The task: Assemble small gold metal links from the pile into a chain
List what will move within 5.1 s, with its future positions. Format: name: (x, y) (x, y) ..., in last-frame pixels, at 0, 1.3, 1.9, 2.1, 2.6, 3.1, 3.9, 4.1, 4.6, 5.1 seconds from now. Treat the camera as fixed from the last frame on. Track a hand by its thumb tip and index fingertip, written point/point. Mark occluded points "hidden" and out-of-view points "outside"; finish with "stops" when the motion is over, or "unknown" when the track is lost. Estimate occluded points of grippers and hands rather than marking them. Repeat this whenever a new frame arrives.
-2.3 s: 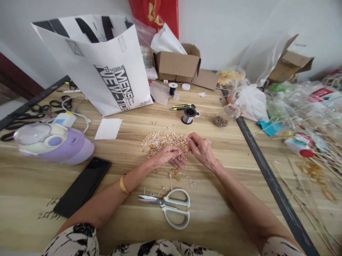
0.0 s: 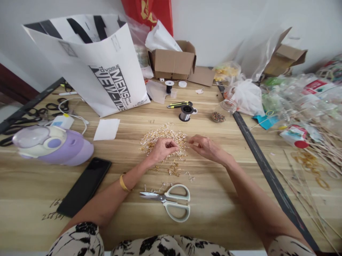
short gold link chain on thin wire: (180, 149) (183, 151) (184, 155) (185, 155) (184, 154) (184, 151) (182, 153) (181, 153) stops
small gold metal link: hidden hidden hidden hidden (177, 158) (178, 150) (180, 153) (179, 153) (177, 152) (176, 151)
left hand: (180, 149)/(178, 150) (185, 149)/(183, 150) (181, 174)/(178, 175) (181, 173)/(178, 176) (176, 158)/(175, 160) (179, 151)/(177, 151) (182, 154)/(181, 153) (180, 155)/(180, 155) (179, 155)/(178, 153) (179, 153)/(177, 152)
right hand: (192, 146)/(189, 146) (185, 154)/(184, 153) (185, 153)/(184, 154) (186, 153)/(184, 155) (186, 153)/(185, 154) (186, 150)/(185, 153) (182, 153)/(183, 156) stops

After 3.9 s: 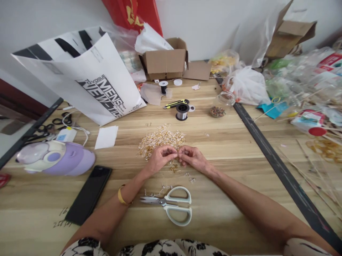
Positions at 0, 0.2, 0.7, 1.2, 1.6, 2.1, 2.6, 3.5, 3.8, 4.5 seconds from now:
short gold link chain on thin wire: (178, 154) (177, 155) (176, 154) (175, 154) (173, 154) (173, 154) (173, 153) (175, 155) (171, 151) (170, 151)
small gold metal link: (177, 154) (176, 155) (174, 154) (172, 153) (170, 152) (171, 151) (170, 151) hidden hidden hidden
left hand: (179, 156)/(177, 155) (177, 157)/(177, 156) (176, 156)/(175, 155) (175, 155)/(173, 155) (172, 153)/(171, 152) (172, 152)/(171, 151) (172, 153)/(171, 151) (176, 155)/(174, 157) (170, 152)/(169, 154) (168, 152)/(167, 153)
right hand: (177, 155)/(179, 157) (177, 156)/(180, 158) (177, 156)/(179, 157) (177, 156)/(178, 158) (176, 157)/(178, 159) (176, 159)/(177, 160) (176, 158)/(178, 160) (177, 156)/(177, 160) (185, 145)/(181, 148) (190, 153)/(189, 155)

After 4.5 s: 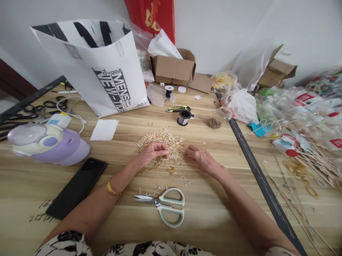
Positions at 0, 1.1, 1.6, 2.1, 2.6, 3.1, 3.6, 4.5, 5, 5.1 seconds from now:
left hand: (169, 153)/(168, 154) (167, 152)/(167, 152) (173, 155)/(172, 157) (176, 158)/(175, 159) (176, 158)/(175, 159) (175, 158)/(175, 158) (173, 154)/(172, 155) (174, 156)/(173, 158) stops
right hand: (188, 157)/(186, 158) (189, 154)/(189, 157) (185, 156)/(185, 157) (188, 149)/(188, 151) (183, 156)/(175, 151) (179, 159)/(177, 161) (189, 156)/(188, 159) (184, 157)/(183, 160) (179, 156)/(179, 157) (179, 157)/(178, 159)

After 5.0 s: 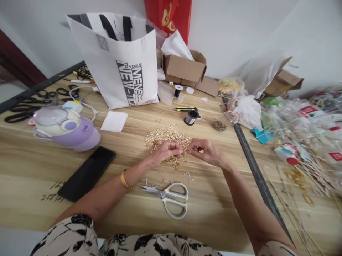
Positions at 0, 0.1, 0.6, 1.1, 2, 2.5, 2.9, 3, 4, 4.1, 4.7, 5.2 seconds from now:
short gold link chain on thin wire: (184, 151) (184, 152) (184, 156) (184, 155) (187, 159) (187, 158) (186, 160) (186, 160) (185, 154) stops
left hand: (185, 153)/(184, 155) (185, 152)/(183, 154) (187, 156)/(182, 152) (185, 155)/(183, 155) (189, 160)/(183, 166) (188, 161)/(182, 168) (189, 164)/(182, 168) (188, 164)/(182, 167) (186, 155)/(183, 155) stops
right hand: (188, 152)/(188, 153) (188, 152)/(187, 154) (186, 156)/(184, 158) (186, 156)/(185, 158) (185, 163)/(191, 161) (183, 165)/(190, 161) (182, 167)/(187, 161) (181, 168)/(187, 161) (193, 149)/(192, 149) (192, 152)/(191, 154) (187, 153)/(184, 155) (189, 153)/(187, 154)

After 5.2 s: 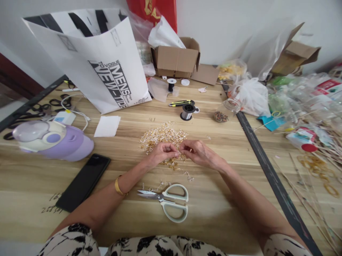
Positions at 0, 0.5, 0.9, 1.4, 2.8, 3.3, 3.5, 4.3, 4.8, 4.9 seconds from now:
short gold link chain on thin wire: (180, 153) (177, 154) (177, 154) (177, 150) (176, 150) (177, 150) (177, 148) stops
left hand: (181, 155)/(177, 155) (179, 155)/(176, 153) (180, 155)/(176, 154) (180, 152)/(176, 152) (175, 149)/(177, 152) (176, 148)/(176, 151) (176, 148)/(176, 149) (176, 149)/(176, 151) (176, 147)/(175, 148) (176, 147)/(175, 148)
right hand: (184, 152)/(182, 154) (181, 157)/(180, 160) (181, 157)/(181, 159) (178, 155)/(177, 150) (176, 150)/(174, 149) (176, 149)/(176, 148) (177, 147)/(178, 147) (178, 142)/(180, 145) stops

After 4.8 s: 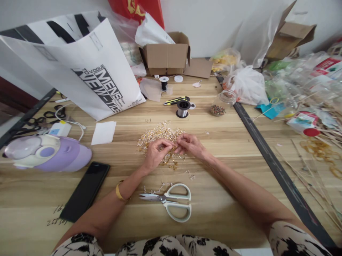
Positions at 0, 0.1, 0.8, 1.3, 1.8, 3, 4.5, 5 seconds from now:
right hand: (175, 140)/(178, 143) (176, 140)/(178, 143) (176, 141)/(178, 144) (176, 143)/(176, 146) (175, 149)/(172, 147) (174, 152)/(175, 151) (176, 148)/(172, 148) (175, 150)/(174, 150)

